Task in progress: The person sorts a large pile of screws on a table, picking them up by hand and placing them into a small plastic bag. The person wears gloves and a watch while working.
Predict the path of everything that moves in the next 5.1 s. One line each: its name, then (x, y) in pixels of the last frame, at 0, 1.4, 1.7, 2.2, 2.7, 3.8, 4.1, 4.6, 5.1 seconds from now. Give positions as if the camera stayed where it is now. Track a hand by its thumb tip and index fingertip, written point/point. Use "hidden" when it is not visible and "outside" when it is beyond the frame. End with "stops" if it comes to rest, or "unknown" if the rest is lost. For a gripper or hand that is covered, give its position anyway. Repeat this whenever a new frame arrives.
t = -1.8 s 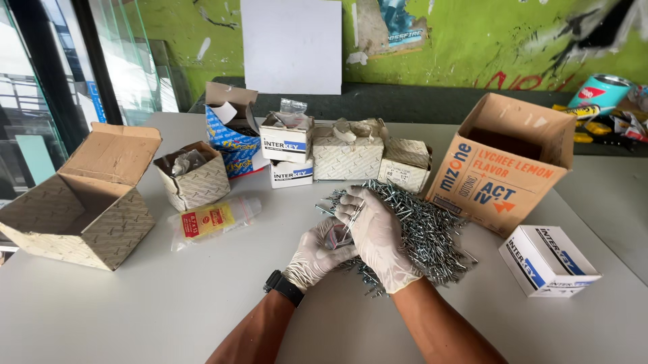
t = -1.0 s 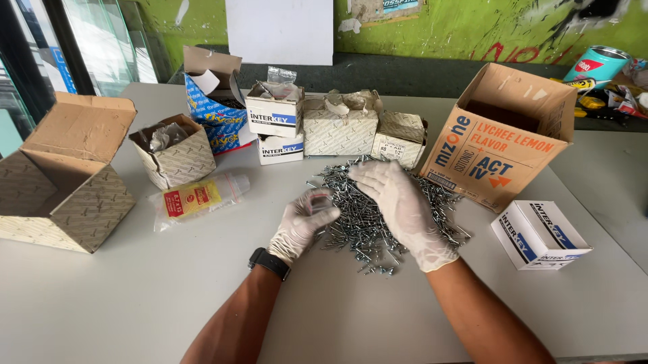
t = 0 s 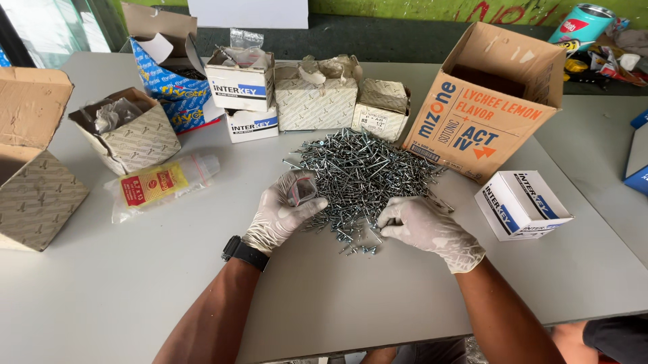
right hand: (386, 229)/(381, 230) (392, 212)/(388, 208) (389, 214)/(384, 206) (402, 194)/(396, 189) (387, 213)/(388, 212) (413, 180)/(411, 189) (414, 201)/(428, 207) (418, 198)/(419, 203) (418, 191)/(418, 197)

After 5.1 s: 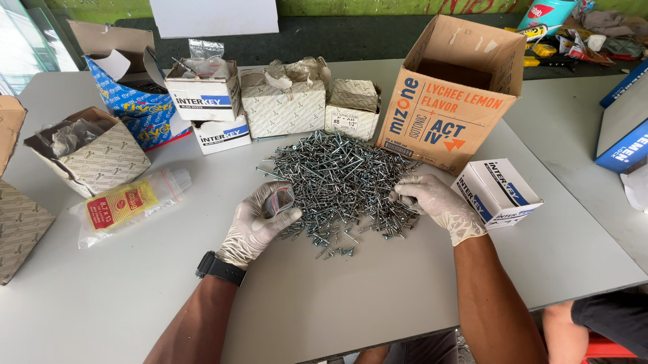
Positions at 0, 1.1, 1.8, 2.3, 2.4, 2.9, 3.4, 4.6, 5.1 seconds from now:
handful of metal screws: hidden hidden (406, 188) (316, 173) (300, 176) hidden hidden hidden hidden
right hand: (393, 187)/(394, 193) (398, 204)/(408, 199) (409, 172)/(396, 174) (333, 137)/(310, 144) (313, 138)/(292, 145) (300, 140)/(275, 148) (352, 160)/(346, 157) (428, 218)/(419, 211) (427, 207)/(413, 193)

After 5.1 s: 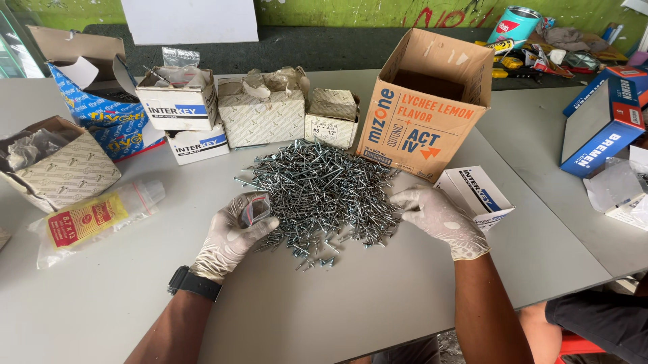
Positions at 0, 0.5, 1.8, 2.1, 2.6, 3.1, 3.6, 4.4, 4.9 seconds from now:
left hand: (281, 219)/(269, 206) (283, 218)/(271, 202) (273, 208)/(266, 198) (275, 213)/(269, 201) (274, 218)/(271, 201) (275, 219)/(272, 202) (276, 220)/(274, 203) (279, 225)/(275, 204) (284, 228)/(273, 196)
right hand: (404, 215)/(390, 201) (394, 221)/(382, 206) (403, 192)/(396, 185) (392, 209)/(396, 206) (396, 225)/(394, 218) (406, 211)/(405, 212) (411, 187)/(393, 206) (389, 232)/(385, 222) (408, 198)/(403, 196)

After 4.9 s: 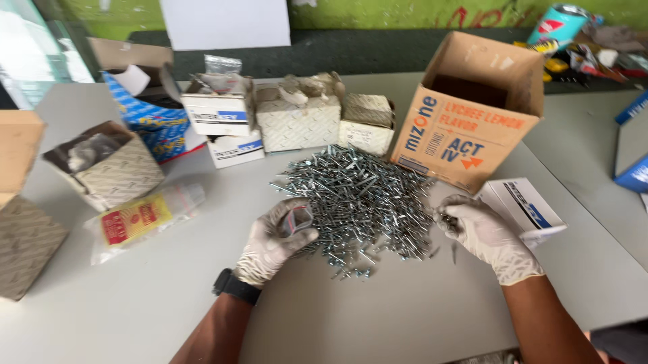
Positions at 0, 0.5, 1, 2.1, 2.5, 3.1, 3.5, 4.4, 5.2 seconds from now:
small clear zip bag: (297, 219) (295, 220) (290, 221) (281, 210) (282, 210) (287, 215) stops
handful of metal screws: (450, 220) (328, 193) hidden hidden hidden hidden hidden hidden hidden
left hand: (319, 234)/(308, 202) (327, 232)/(312, 200) (313, 232)/(305, 208) (306, 218)/(295, 199) (311, 222)/(299, 205) (314, 223)/(302, 203) stops
right hand: (447, 207)/(441, 205) (332, 203)/(318, 177) (305, 194)/(293, 178) (329, 228)/(330, 227) (332, 230)/(338, 231) (303, 198)/(293, 192) (324, 192)/(316, 185) (379, 239)/(377, 240) (378, 240)/(376, 238)

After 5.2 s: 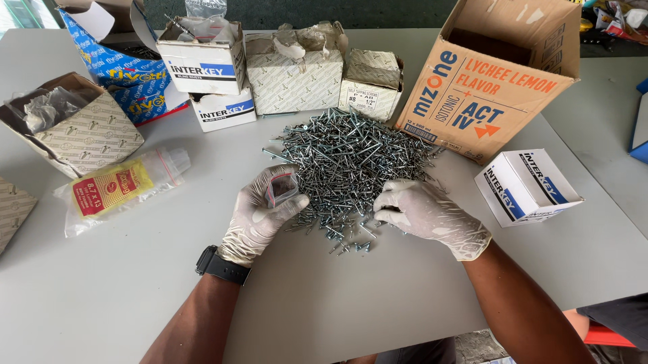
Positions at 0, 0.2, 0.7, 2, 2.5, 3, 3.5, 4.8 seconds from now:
left hand: (310, 201)/(299, 178) (310, 200)/(299, 178) (309, 201)/(299, 179) (306, 201)/(298, 176) (306, 201)/(298, 177) (308, 201)/(298, 176) (309, 203)/(299, 174) (322, 206)/(307, 176)
right hand: (379, 215)/(377, 212) (377, 216)/(376, 211) (419, 157)/(405, 152) (429, 181)/(423, 186) (422, 212)/(422, 206) (417, 207)/(413, 201) (422, 193)/(418, 196) (304, 172)/(284, 170)

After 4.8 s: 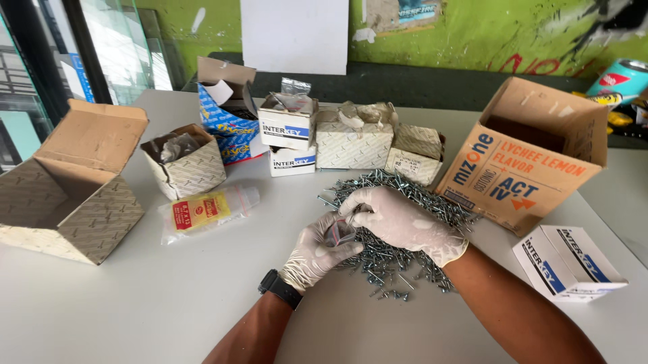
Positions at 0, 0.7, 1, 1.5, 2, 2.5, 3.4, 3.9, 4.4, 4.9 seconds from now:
right hand: (357, 217)/(340, 214) (350, 219)/(333, 209) (414, 225)/(405, 219) (441, 271)/(442, 254) (462, 251)/(457, 243) (448, 224)/(444, 223) (405, 215)/(406, 213) (406, 216)/(405, 209) (409, 218)/(406, 214) (414, 208)/(411, 208)

